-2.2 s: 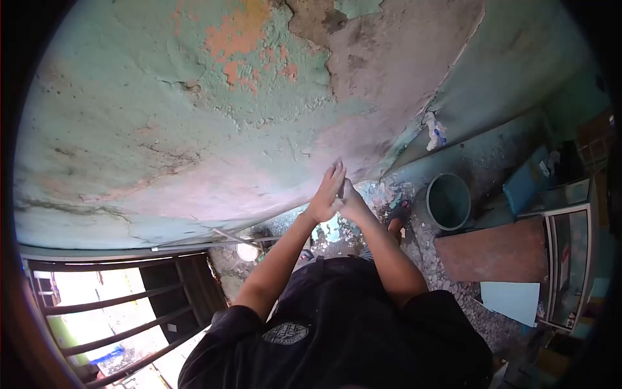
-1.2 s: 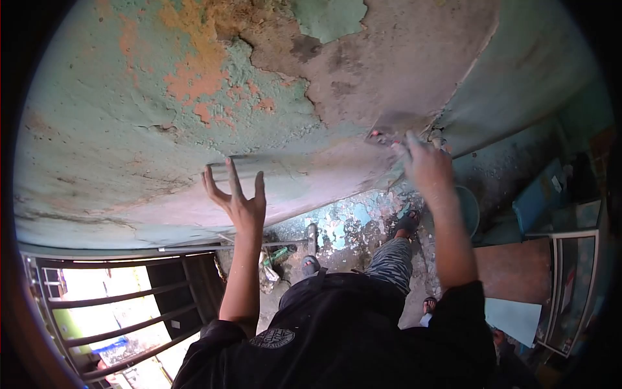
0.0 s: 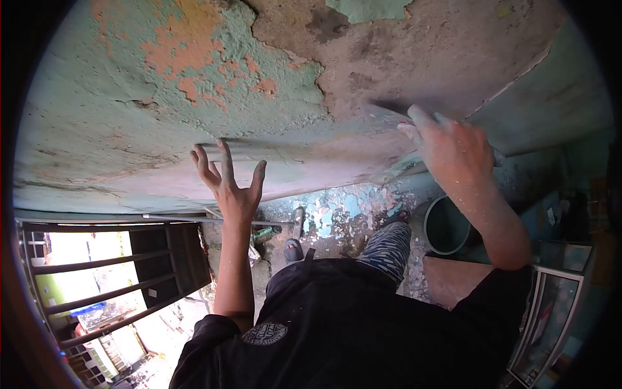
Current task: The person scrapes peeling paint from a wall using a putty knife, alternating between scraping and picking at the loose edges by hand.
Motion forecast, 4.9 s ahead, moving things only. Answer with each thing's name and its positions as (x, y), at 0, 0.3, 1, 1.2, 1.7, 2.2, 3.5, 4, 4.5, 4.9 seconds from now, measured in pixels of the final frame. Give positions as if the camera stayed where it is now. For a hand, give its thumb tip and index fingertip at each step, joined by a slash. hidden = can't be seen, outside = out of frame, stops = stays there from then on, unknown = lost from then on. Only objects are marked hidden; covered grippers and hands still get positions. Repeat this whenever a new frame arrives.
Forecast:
metal putty knife with green handle: (408, 116) (408, 115) (406, 122) (402, 127) (410, 125) (405, 149) (387, 152) (382, 150) (353, 158) (352, 154)
right hand: (410, 131)/(422, 115) (412, 123)/(422, 108) (412, 131)/(430, 117) (404, 137)/(423, 125) (413, 136)/(432, 128) (405, 156)/(418, 148) (386, 153)/(392, 150) (380, 153)/(384, 151) (351, 155)/(350, 155) (352, 151)/(346, 152)

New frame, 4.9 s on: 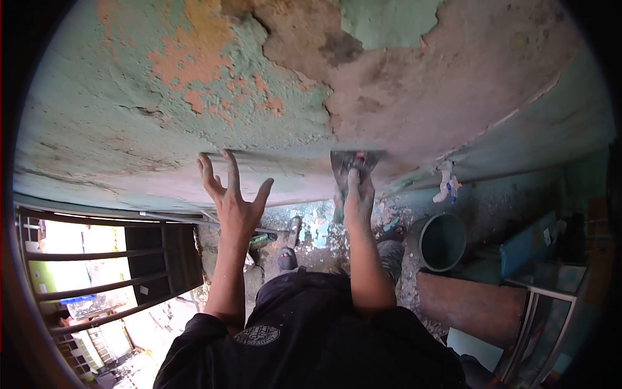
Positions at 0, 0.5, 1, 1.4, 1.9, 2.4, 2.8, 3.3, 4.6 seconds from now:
metal putty knife with green handle: (354, 171) (351, 175) (352, 168) (347, 173) (366, 182) (387, 162) (358, 181) (338, 181) (334, 177)
right hand: (354, 169)/(348, 169) (349, 173)/(346, 176) (352, 169)/(348, 171) (343, 171)/(340, 173) (366, 184)/(369, 177) (384, 164)/(403, 154) (356, 183)/(366, 176) (336, 180)/(335, 176) (332, 177)/(330, 177)

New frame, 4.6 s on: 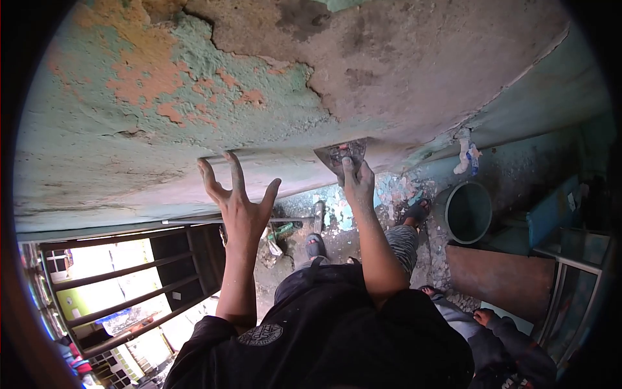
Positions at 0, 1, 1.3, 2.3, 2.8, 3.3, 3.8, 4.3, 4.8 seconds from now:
metal putty knife with green handle: (346, 159) (352, 149) (348, 158) (362, 158) (361, 163) (366, 153) (368, 149) (366, 161) (357, 154)
right hand: (344, 160)/(342, 160) (351, 147)/(346, 150) (348, 156)/(342, 160) (362, 154)/(354, 161) (364, 160)/(358, 166) (364, 153)/(366, 152) (366, 147)/(365, 146) (363, 161)/(362, 159) (355, 149)/(360, 145)

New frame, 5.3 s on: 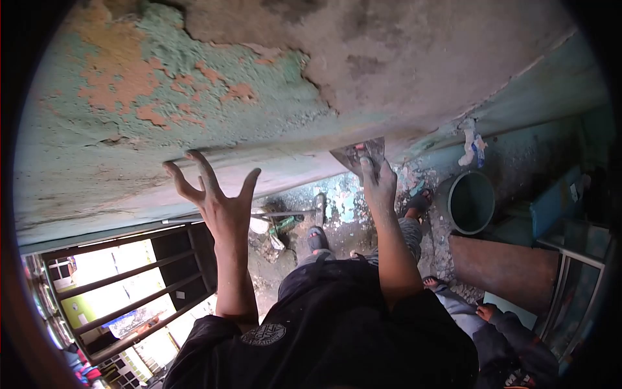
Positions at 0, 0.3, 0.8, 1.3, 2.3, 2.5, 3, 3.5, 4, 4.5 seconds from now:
metal putty knife with green handle: (363, 159) (363, 159) (354, 145) (358, 152) (357, 148) (355, 151) (353, 142) (351, 146) (356, 159) (348, 207)
left hand: (256, 172)/(189, 146) (258, 176)/(191, 145) (260, 175)/(191, 146) (255, 175)/(191, 144) (257, 173)/(192, 145) (255, 176)/(191, 146) (259, 175)/(191, 146) (261, 174)/(191, 146) (252, 175)/(189, 149) (335, 218)/(335, 207)
right hand: (362, 150)/(365, 143) (361, 154)/(361, 144) (353, 144)/(357, 140) (357, 152)/(353, 151) (356, 146)/(357, 141) (355, 147)/(352, 147) (352, 144)/(350, 140) (353, 143)/(348, 144) (354, 164)/(356, 154) (351, 231)/(350, 211)

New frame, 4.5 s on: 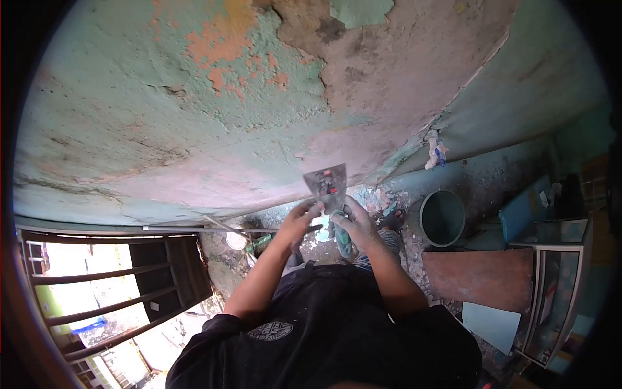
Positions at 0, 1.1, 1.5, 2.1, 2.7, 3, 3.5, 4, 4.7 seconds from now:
metal putty knife with green handle: (331, 197) (414, 135) (397, 137) (380, 135) (364, 146) (353, 163) (321, 202) (364, 155) (363, 141)
left hand: (321, 205)/(319, 201) (228, 149)/(197, 132) (246, 143)/(201, 130) (254, 142)/(202, 128) (247, 143)/(200, 130) (309, 181)/(284, 155) (303, 189)/(305, 185) (258, 139)/(221, 117) (272, 137)/(222, 109)
right hand: (335, 216)/(333, 201) (465, 147)/(455, 151) (443, 151)/(434, 153) (432, 152)/(421, 154) (419, 160)/(407, 164) (425, 177)/(408, 176) (365, 215)/(335, 203) (363, 154)/(365, 148) (361, 141)/(359, 139)

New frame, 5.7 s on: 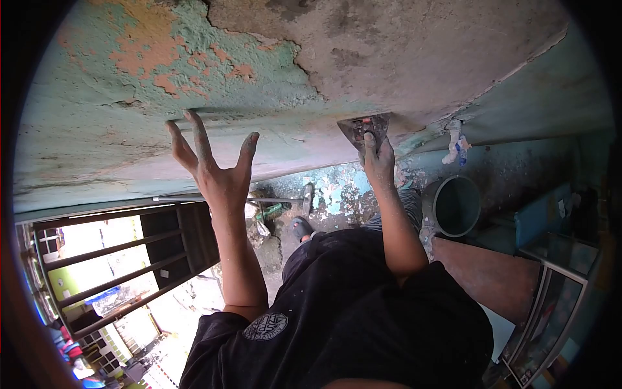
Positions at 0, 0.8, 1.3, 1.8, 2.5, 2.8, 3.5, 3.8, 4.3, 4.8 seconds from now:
metal putty knife with green handle: (367, 134) (366, 130) (367, 130) (361, 130) (357, 130) (348, 136) (365, 130) (402, 139) (412, 115) (412, 109)
left hand: (254, 138)/(191, 108) (255, 140)/(193, 107) (256, 141)/(194, 109) (253, 144)/(190, 109) (255, 146)/(191, 109) (253, 146)/(191, 109) (251, 148)/(190, 109) (253, 149)/(192, 109) (262, 148)/(202, 107) (260, 155)/(208, 111)
right hand: (366, 134)/(366, 134) (365, 129)/(364, 130) (367, 129)/(371, 125) (359, 131)/(357, 136) (365, 120)/(349, 130) (353, 130)/(340, 141) (379, 122)/(352, 137) (403, 144)/(413, 141) (415, 123)/(429, 113) (435, 116)/(433, 103)

